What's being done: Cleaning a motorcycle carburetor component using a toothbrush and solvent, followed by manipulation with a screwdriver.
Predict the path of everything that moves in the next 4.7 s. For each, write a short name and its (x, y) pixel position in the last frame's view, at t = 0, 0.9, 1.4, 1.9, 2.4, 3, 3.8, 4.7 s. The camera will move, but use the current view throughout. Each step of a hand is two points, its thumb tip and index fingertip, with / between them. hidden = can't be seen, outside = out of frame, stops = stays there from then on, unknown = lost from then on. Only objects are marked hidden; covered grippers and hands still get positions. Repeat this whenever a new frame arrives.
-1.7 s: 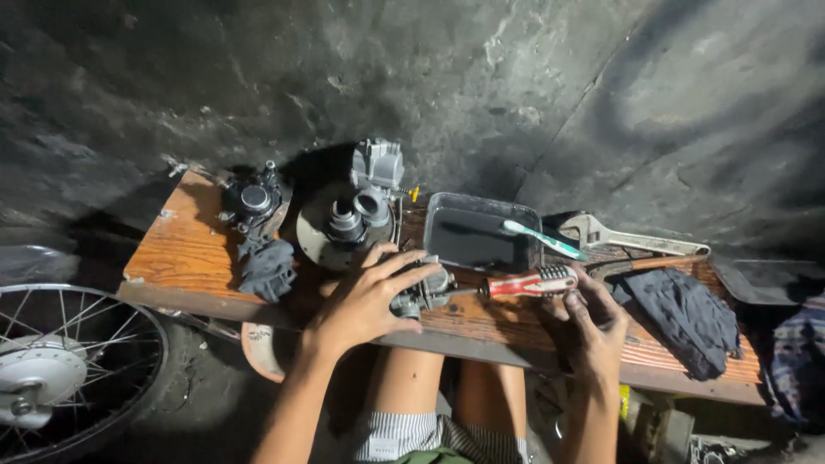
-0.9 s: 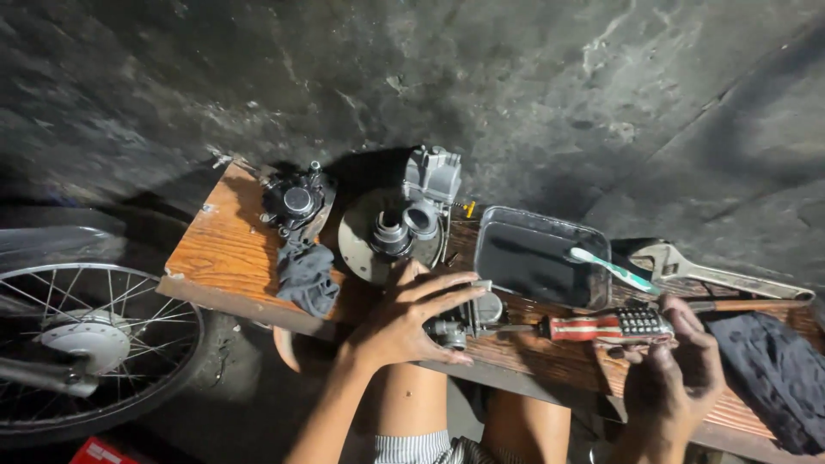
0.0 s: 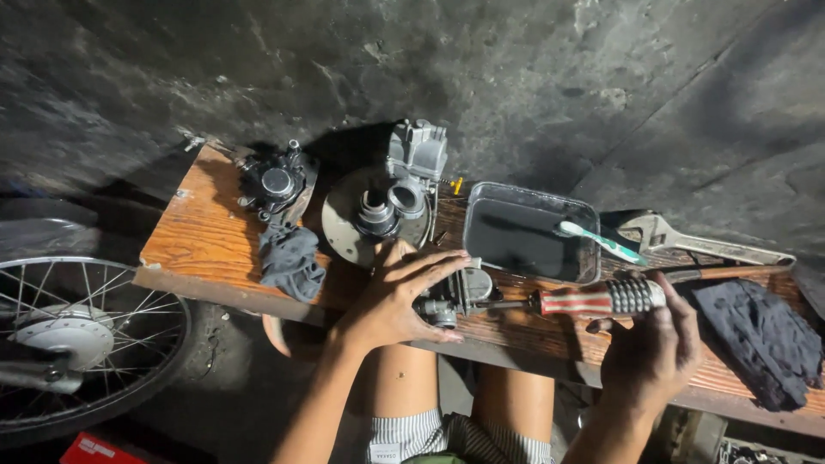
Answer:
left hand: (460, 335)/(468, 261) (458, 330)/(477, 289) (463, 335)/(468, 297) (465, 336)/(465, 296) (466, 315)/(465, 293) (464, 306)/(462, 293) (466, 305)/(463, 295) (472, 309)/(467, 296)
right hand: (661, 312)/(661, 281) (647, 313)/(655, 309) (632, 314)/(656, 303) (654, 320)/(658, 302) (664, 321)/(671, 326) (662, 322)/(671, 334) (652, 328)/(666, 328) (649, 321)/(660, 320)

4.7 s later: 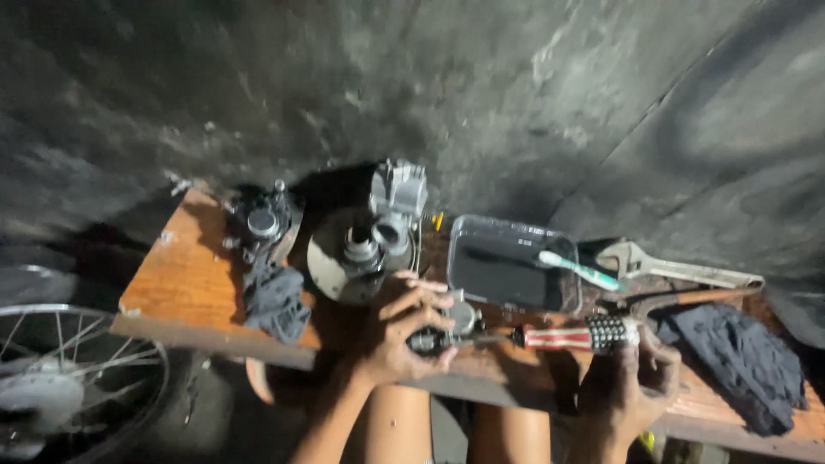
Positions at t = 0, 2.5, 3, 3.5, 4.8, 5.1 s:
metal carburetor with dark cap: (450, 322) (462, 310) stops
left hand: (454, 342)/(448, 329) (448, 327)/(454, 324) (459, 334)/(454, 322) (461, 337)/(454, 323) stops

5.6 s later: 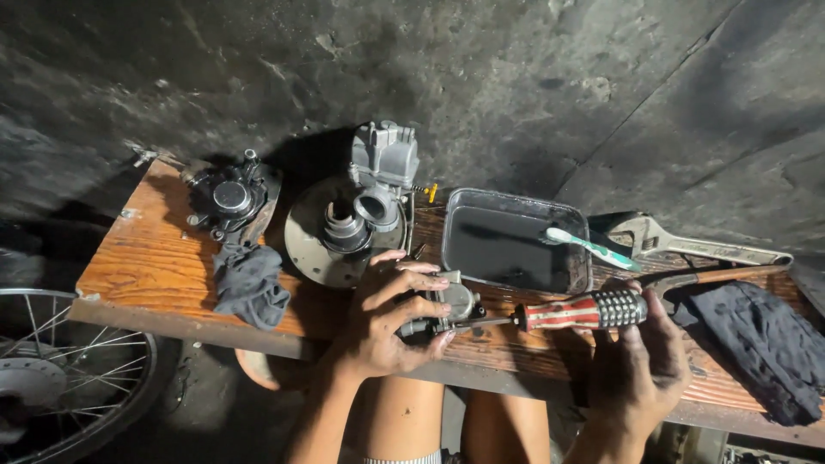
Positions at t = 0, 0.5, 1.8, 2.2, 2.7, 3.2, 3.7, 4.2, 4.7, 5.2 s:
right hand: (631, 331)/(649, 298) (632, 320)/(644, 311) (614, 337)/(648, 289) (609, 326)/(636, 289) (610, 328)/(635, 290) (609, 327)/(636, 290) (587, 323)/(640, 278) (639, 331)/(645, 322) (622, 327)/(639, 314) (626, 328)/(640, 327)

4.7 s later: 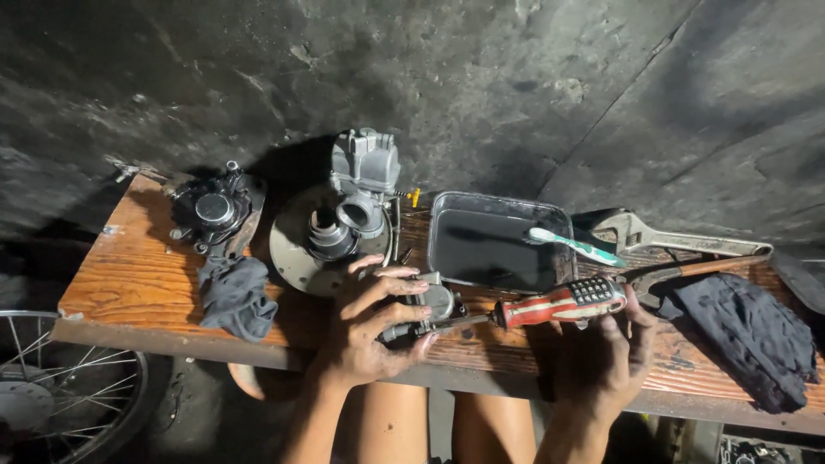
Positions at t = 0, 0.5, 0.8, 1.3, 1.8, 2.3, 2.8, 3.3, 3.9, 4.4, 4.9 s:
right hand: (608, 325)/(624, 311) (612, 325)/(626, 324) (606, 330)/(628, 323) (598, 332)/(628, 328) (598, 338)/(633, 323) (594, 333)/(627, 317) (592, 329)/(625, 323) (596, 332)/(624, 320) (598, 330)/(625, 317) (600, 327)/(613, 320) (600, 318)/(621, 324)

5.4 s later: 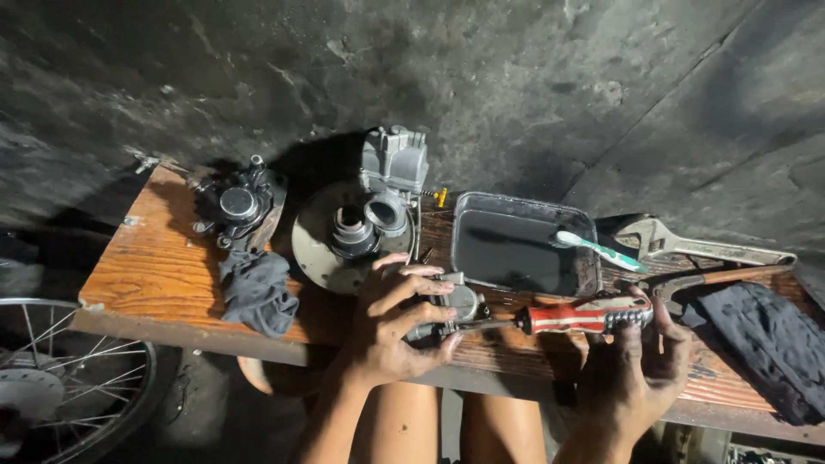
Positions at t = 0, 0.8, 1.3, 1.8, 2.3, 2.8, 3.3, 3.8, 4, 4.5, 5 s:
metal carburetor with dark cap: (451, 308) (454, 313) (457, 318) (394, 317) (279, 198) (297, 173) (439, 282) (551, 180) (533, 167) (512, 186) (525, 203)
screwdriver with flag-pattern handle: (567, 317) (618, 337) (640, 353) (642, 352) (622, 338) (554, 315) (568, 329) stops
green and white toothbrush: (601, 250) (601, 250) (601, 250) (601, 250) (601, 250) (601, 250) (601, 250) (589, 240) (588, 240) (559, 227) (573, 242)
left hand: (458, 330)/(451, 319) (466, 354)/(461, 316) (433, 361)/(472, 321) (406, 363)/(387, 327) (298, 241)/(238, 203) (315, 211)/(243, 169) (447, 346)/(369, 217) (548, 240)/(511, 140) (540, 228)/(495, 125) (524, 228)/(503, 152) (533, 254)/(518, 183)
right hand: (628, 329)/(653, 316) (692, 354)/(708, 362) (717, 365)/(726, 370) (715, 368)/(731, 366) (695, 350)/(705, 353) (600, 323)/(628, 307) (602, 356)/(608, 322) (615, 277)/(612, 241) (618, 267)/(611, 243) (586, 243)/(578, 230) (615, 247)/(620, 239)

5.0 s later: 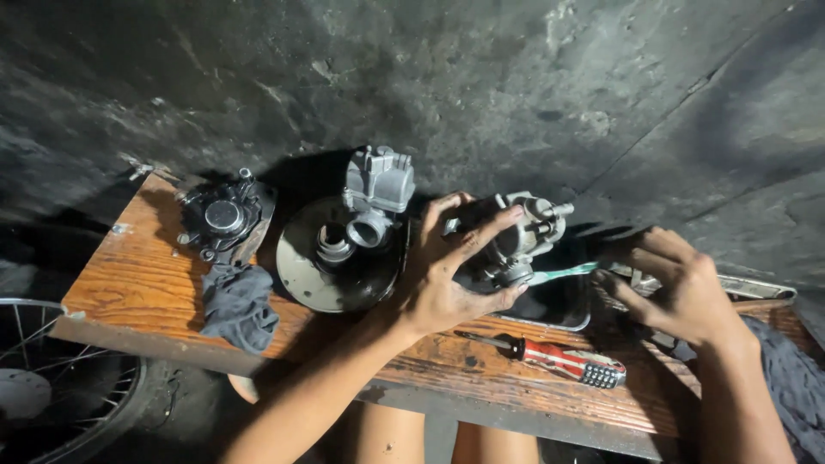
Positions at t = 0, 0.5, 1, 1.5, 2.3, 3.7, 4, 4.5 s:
green and white toothbrush: (567, 272) (591, 254) (588, 255) (579, 258) (570, 264) (602, 258) (599, 259) (593, 262)
left hand: (523, 286)/(508, 216) (531, 292)/(500, 197) (527, 285)/(503, 199) (526, 282)/(509, 200) (527, 283)/(515, 203) (523, 272)/(499, 191) (523, 275)/(500, 194) (529, 284)/(511, 201)
right hand: (611, 279)/(616, 270) (612, 269)/(611, 249) (612, 269)/(613, 253) (608, 269)/(610, 255) (601, 276)/(613, 259) (615, 267)/(637, 256) (612, 269)/(632, 256) (612, 273)/(628, 259)

